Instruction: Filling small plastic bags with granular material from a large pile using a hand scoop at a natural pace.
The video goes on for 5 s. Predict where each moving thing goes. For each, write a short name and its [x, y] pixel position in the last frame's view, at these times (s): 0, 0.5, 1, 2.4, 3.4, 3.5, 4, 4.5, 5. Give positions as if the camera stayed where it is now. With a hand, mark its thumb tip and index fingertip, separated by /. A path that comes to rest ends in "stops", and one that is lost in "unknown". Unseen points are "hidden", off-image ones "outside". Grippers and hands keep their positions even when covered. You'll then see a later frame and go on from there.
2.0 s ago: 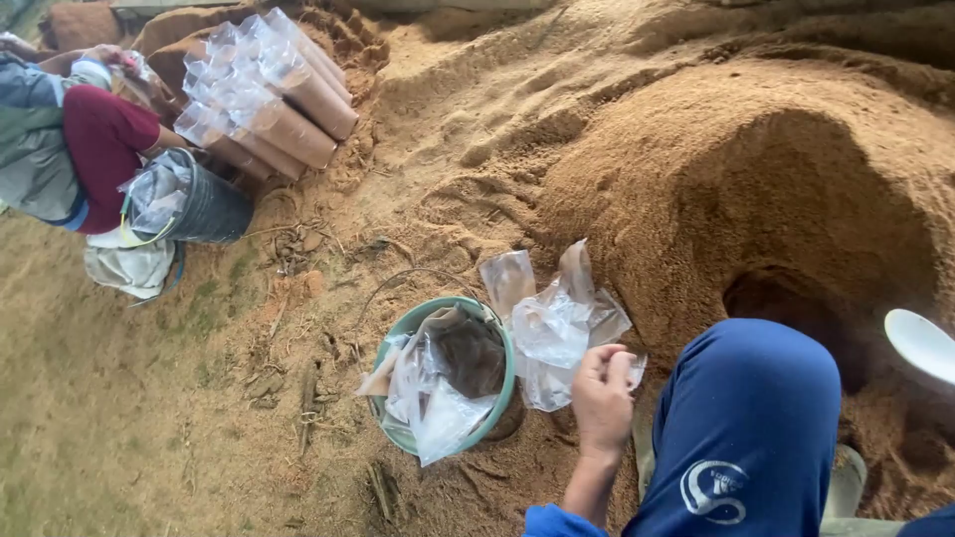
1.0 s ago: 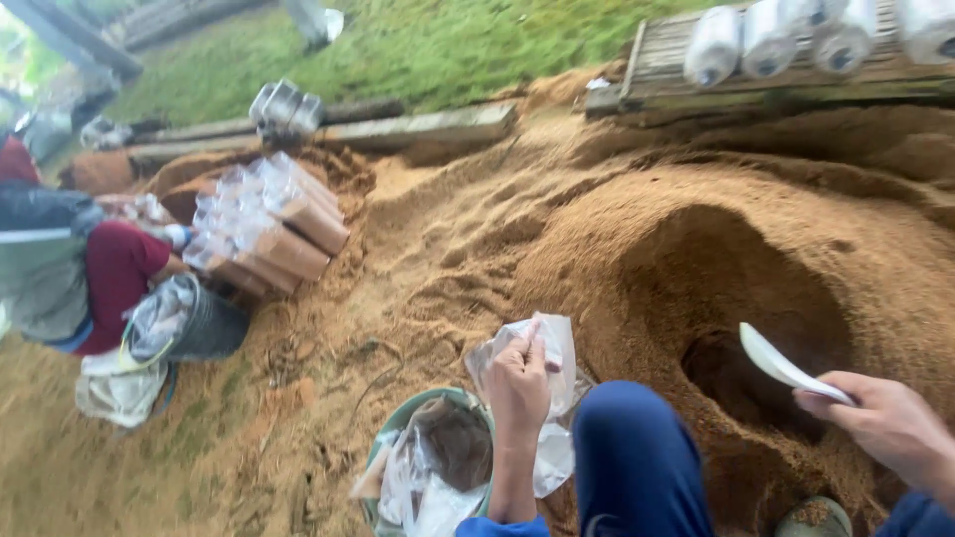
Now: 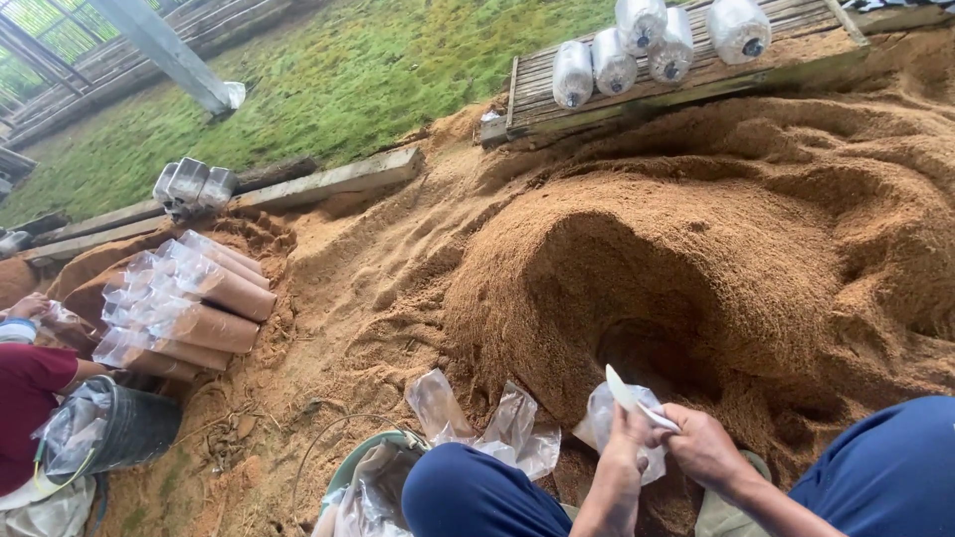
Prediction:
white plastic scoop: [630, 397] [643, 391] [643, 407] [680, 392] [679, 393] [680, 396] [688, 402] [695, 387] [687, 385]
clear plastic bag: [619, 428] [644, 448] [673, 464] [681, 450] [678, 450] [680, 452] [702, 462] [690, 460] [699, 456]
left hand: [636, 408]/[619, 396] [605, 442]/[593, 394] [633, 429]/[627, 431] [632, 429]/[647, 429] [641, 451]/[634, 421] [642, 452]/[632, 421] [648, 468]/[665, 437] [661, 468]/[653, 437] [662, 484]/[666, 441]
right hand: [656, 425]/[650, 442] [666, 430]/[651, 425] [667, 431]/[664, 437] [716, 422]/[699, 416] [692, 423]/[688, 427] [695, 425]/[691, 430] [716, 435]/[710, 440] [732, 418]/[717, 412] [714, 421]/[704, 413]

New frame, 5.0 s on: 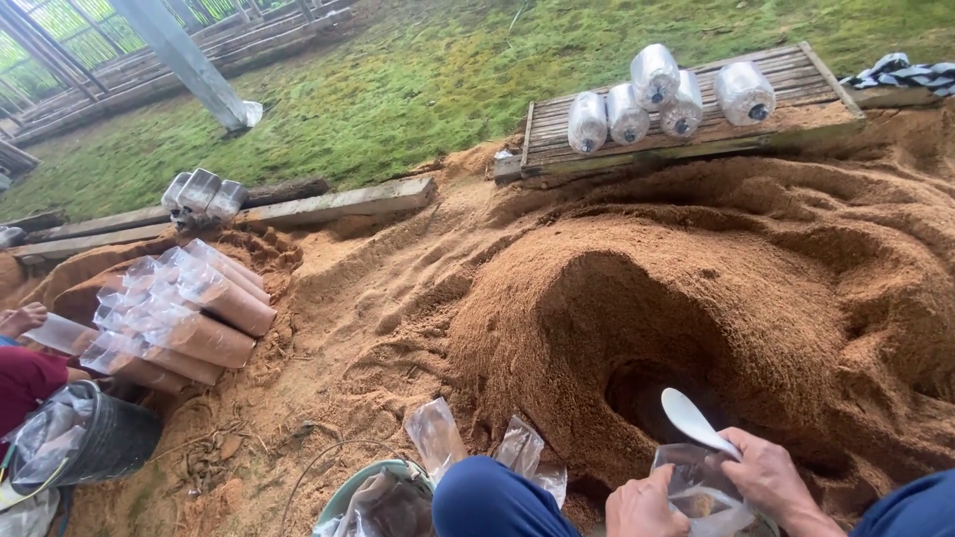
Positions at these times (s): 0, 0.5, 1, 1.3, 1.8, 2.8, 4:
white plastic scoop: [692, 421] [695, 418] [710, 409] [718, 404] [701, 412] [743, 402] [699, 379]
clear plastic bag: [706, 492] [692, 483] [694, 482] [696, 483] [694, 481] [679, 457] [674, 456]
left hand: [666, 519]/[671, 476] [651, 489]/[652, 448] [651, 482]/[641, 435] [652, 483]/[641, 438] [656, 482]/[641, 434] [647, 474]/[620, 427] [657, 477]/[625, 427]
right hand: [718, 459]/[707, 451] [715, 459]/[711, 447] [726, 449]/[728, 424] [728, 440]/[729, 431] [724, 440]/[719, 435] [759, 422]/[756, 427] [729, 400]/[725, 414]

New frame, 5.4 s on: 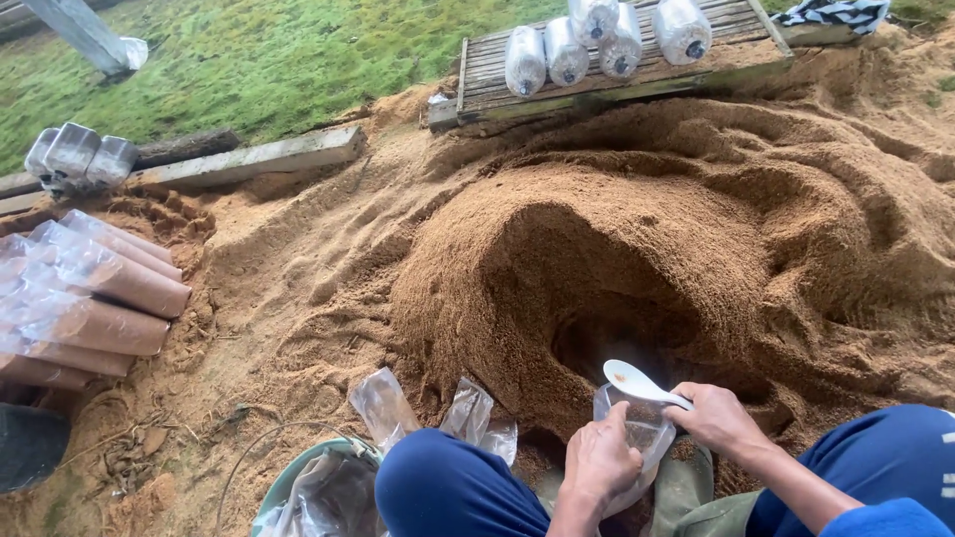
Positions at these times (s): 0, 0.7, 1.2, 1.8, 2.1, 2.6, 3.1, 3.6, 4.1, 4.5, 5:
white plastic scoop: [639, 383] [636, 378] [642, 378] [639, 366] [645, 379] [637, 375] [633, 393] [636, 405] [631, 397] [635, 390] [657, 378]
clear plastic bag: [639, 443] [633, 446] [648, 440] [652, 452] [649, 446] [634, 428] [661, 498] [660, 485] [651, 457] [652, 450] [655, 443]
left hand: [617, 452]/[616, 407] [584, 453]/[587, 451] [601, 458]/[602, 460] [608, 452]/[610, 444] [609, 452]/[610, 445] [606, 436]/[604, 441] [609, 467]/[602, 468] [613, 452]/[611, 431] [607, 458]/[597, 445] [604, 447]/[607, 446] [614, 449]/[610, 439]
right hand: [674, 413]/[670, 417] [678, 416]/[673, 424] [688, 416]/[676, 416] [688, 409]/[675, 412] [692, 421]/[682, 427] [679, 423]/[669, 427] [684, 430]/[680, 436] [684, 456]/[676, 459] [673, 436]/[668, 440] [668, 428]/[658, 429] [681, 395]/[676, 410]

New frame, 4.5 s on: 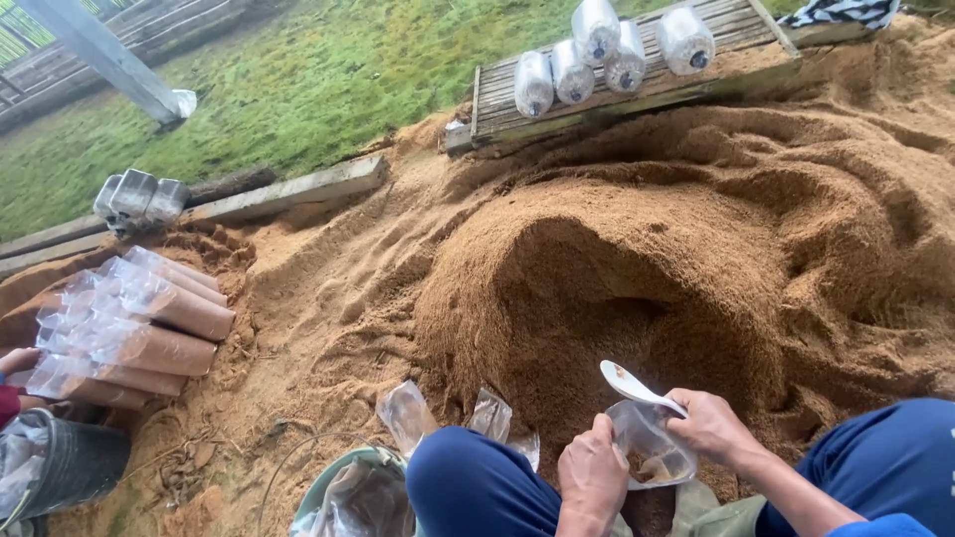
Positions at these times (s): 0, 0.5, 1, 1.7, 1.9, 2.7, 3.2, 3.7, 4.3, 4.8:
white plastic scoop: [634, 386] [662, 377] [637, 348] [659, 335] [652, 365] [686, 354] [645, 342] [645, 327] [644, 397] [675, 369]
clear plastic bag: [652, 445] [658, 439] [663, 421] [637, 407] [640, 415] [642, 412] [655, 404] [642, 394] [643, 421] [645, 411]
left hand: [605, 443]/[608, 441] [618, 446]/[613, 436] [627, 434]/[631, 426] [612, 426]/[597, 397] [616, 431]/[599, 402] [608, 426]/[611, 421] [624, 418]/[619, 400] [610, 411]/[609, 395] [609, 426]/[605, 409] [619, 424]/[606, 417]
right hand: [668, 422]/[658, 424] [686, 393]/[683, 408] [637, 348]/[640, 353] [699, 357]/[693, 346] [701, 396]/[687, 380] [712, 365]/[710, 373] [649, 343]/[648, 346] [683, 344]/[677, 340] [707, 424]/[680, 396] [707, 380]/[702, 391]

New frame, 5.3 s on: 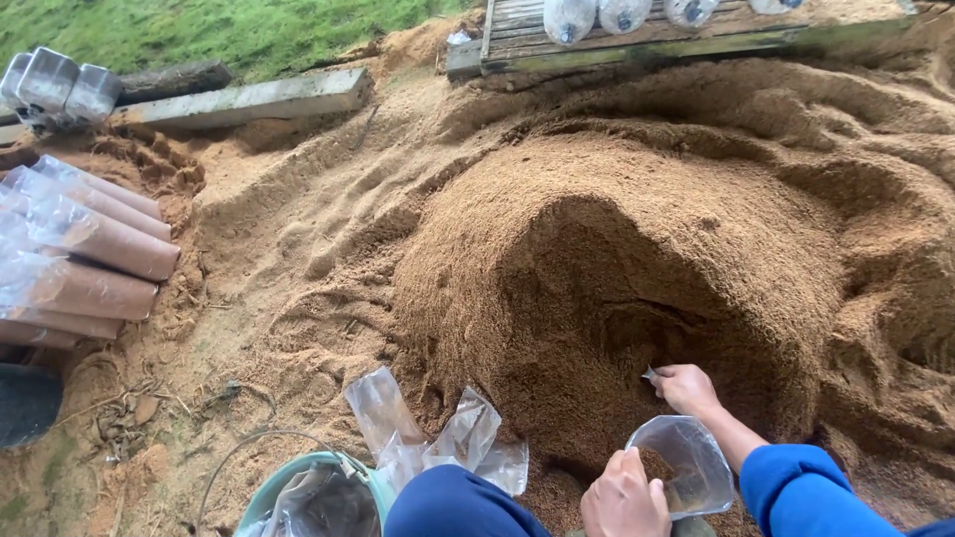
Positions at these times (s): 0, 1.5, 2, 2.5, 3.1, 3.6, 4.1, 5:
white plastic scoop: [651, 374] [677, 494] [658, 523] [686, 518] [707, 437] [647, 384] [660, 384] [698, 485]
clear plastic bag: [682, 467] [677, 503] [659, 507] outside [689, 528] [687, 503] [693, 513] [680, 519]
left hand: [645, 484]/[626, 453] [635, 512]/[638, 498] [613, 512]/[623, 494] [620, 516]/[612, 500] [627, 527]/[632, 508] [641, 506]/[643, 475] [629, 514]/[641, 478] [621, 513]/[633, 472]
right hand: [656, 378]/[652, 384] [721, 521]/[719, 516] [708, 528]/outside outside [742, 457]/[741, 475] [649, 383]/[650, 397] [693, 405]/[684, 414] [749, 519]/[749, 512]

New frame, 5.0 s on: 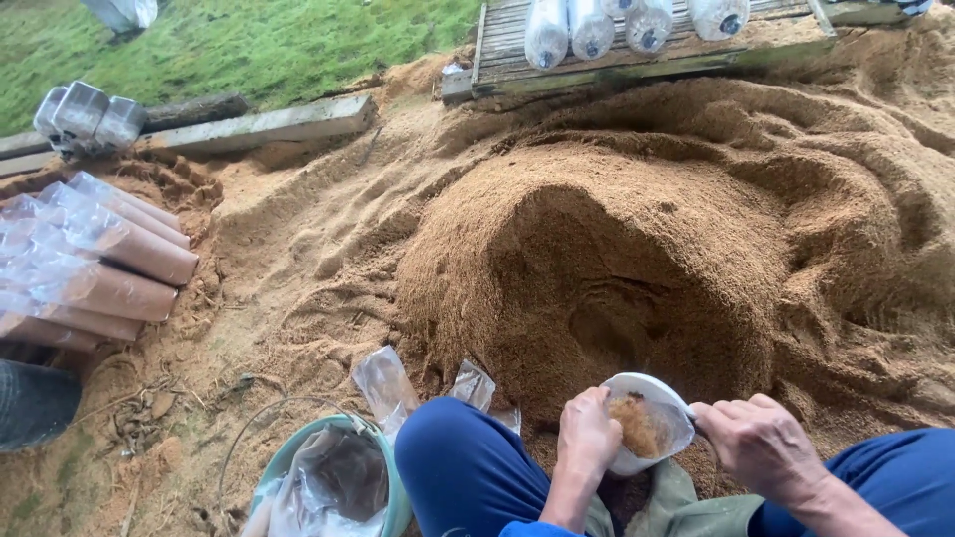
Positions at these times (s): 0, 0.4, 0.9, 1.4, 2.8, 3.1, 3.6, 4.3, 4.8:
white plastic scoop: [660, 398] [678, 363] [629, 358] [626, 339] [657, 407] [646, 406] [641, 413] [638, 434] [646, 424]
clear plastic bag: [646, 425] [653, 419] [652, 410] [652, 401] [640, 425] [642, 426] [640, 434] [644, 452] [646, 442]
left hand: [598, 424]/[607, 395] [605, 419]/[610, 409] [617, 407]/[618, 406] [616, 421]/[612, 392] [596, 428]/[605, 394] [602, 410]/[610, 407] [596, 414]/[600, 412] [595, 431]/[607, 406] [608, 427]/[620, 405]
right hand: [701, 419]/[701, 414] [714, 376]/[710, 387] [635, 360]/[636, 367] [655, 352]/[648, 355] [675, 430]/[709, 425] [672, 421]/[695, 430] [670, 421]/[696, 441] [692, 455]/[694, 455] [701, 447]/[703, 445]

